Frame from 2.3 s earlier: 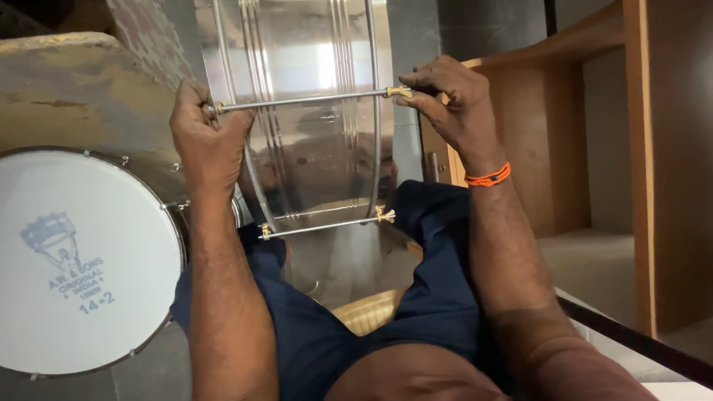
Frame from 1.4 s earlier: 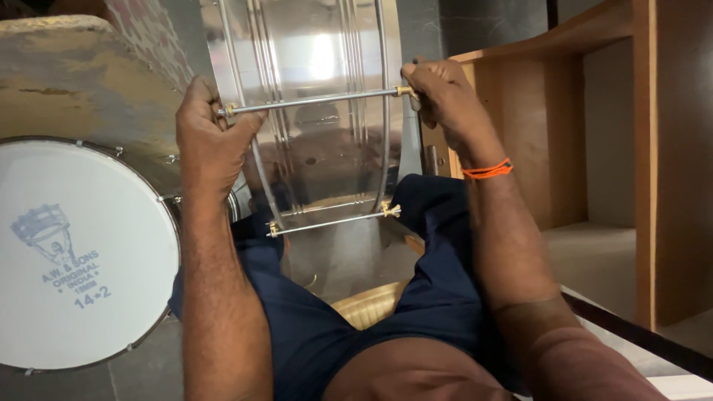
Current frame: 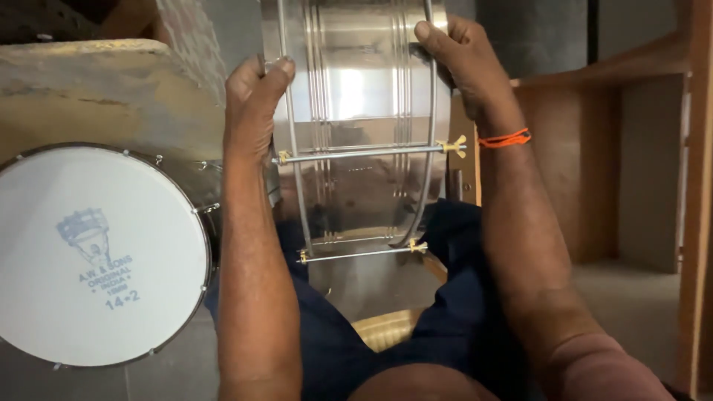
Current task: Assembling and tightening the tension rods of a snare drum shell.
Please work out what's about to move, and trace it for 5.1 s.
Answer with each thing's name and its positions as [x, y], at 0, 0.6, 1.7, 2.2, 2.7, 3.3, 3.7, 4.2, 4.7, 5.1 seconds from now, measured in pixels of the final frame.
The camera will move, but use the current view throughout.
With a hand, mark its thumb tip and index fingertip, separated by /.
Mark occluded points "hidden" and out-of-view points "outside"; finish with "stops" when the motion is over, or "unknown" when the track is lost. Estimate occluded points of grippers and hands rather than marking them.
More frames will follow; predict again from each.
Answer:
steel drum shell with tension rods: [356, 117] [356, 88] [367, 105] [367, 93] [362, 95] [362, 80] [363, 50] [367, 58] [366, 57] [364, 53]
floral-patterned board: [194, 42] [194, 42] [194, 42] [194, 42] [194, 42] [194, 42] [238, 15] [215, 10] [212, 16] outside
left hand: [285, 62]/[289, 67] [306, 101]/[286, 95] [296, 136]/[285, 141] [301, 140]/[291, 144] [307, 143]/[293, 144] [265, 95]/[260, 85] [276, 88]/[264, 66] [236, 55]/[221, 45] [219, 58]/[200, 56] [242, 24]/[229, 34]
right hand: [423, 25]/[433, 45] [417, 64]/[420, 60] [463, 127]/[458, 120] [461, 126]/[469, 136] [465, 108]/[461, 133] [467, 98]/[452, 113] [459, 79]/[442, 109] [464, 74]/[444, 91] [470, 79]/[447, 94] [464, 77]/[445, 103]

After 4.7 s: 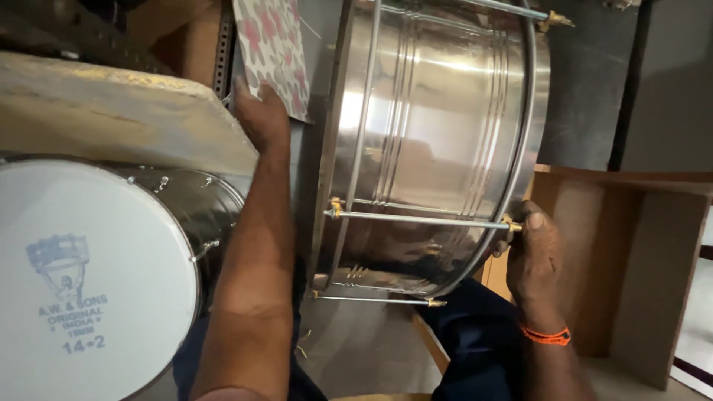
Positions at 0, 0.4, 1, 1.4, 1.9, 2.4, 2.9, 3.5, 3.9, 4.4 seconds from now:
floral-patterned board: [273, 50] [291, 35] [278, 25] [278, 29] [246, 30] outside [247, 13] [251, 25] [237, 19] outside
left hand: [264, 82]/[244, 74] [299, 54]/[281, 59] [273, 49]/[248, 17] [288, 74]/[282, 75] [282, 108]/[272, 93] [249, 19]/outside outside [269, 76]/[263, 80] [272, 77]/[262, 79] [231, 18]/outside
right hand: [538, 216]/[504, 214] [534, 215]/[500, 225] [532, 215]/[504, 235] [539, 209]/[502, 219] [536, 215]/[510, 238] [538, 219]/[514, 244] [531, 215]/[507, 242] [523, 208]/[502, 234] [531, 211]/[507, 238] [519, 212]/[503, 239]

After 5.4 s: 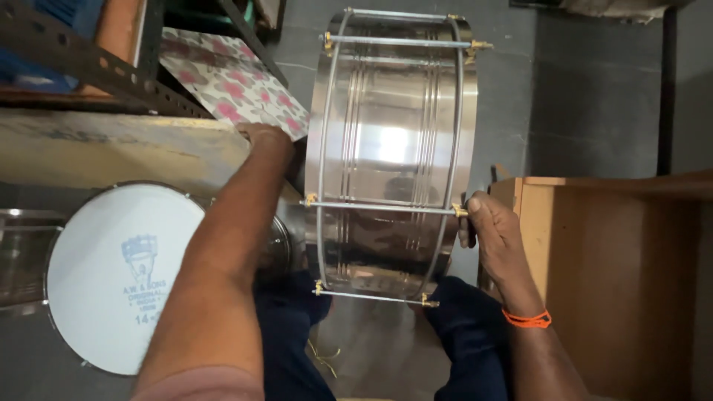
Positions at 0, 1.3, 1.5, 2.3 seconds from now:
steel drum shell with tension rods: [392, 154] [393, 142] [398, 144] [376, 166]
left hand: [279, 157]/[275, 143] [270, 124]/[266, 94] [281, 123]/[277, 95] [319, 199]/[298, 165]
right hand: [474, 199]/[467, 228] [480, 192]/[470, 218] [481, 195]/[470, 222] [465, 186]/[454, 207]

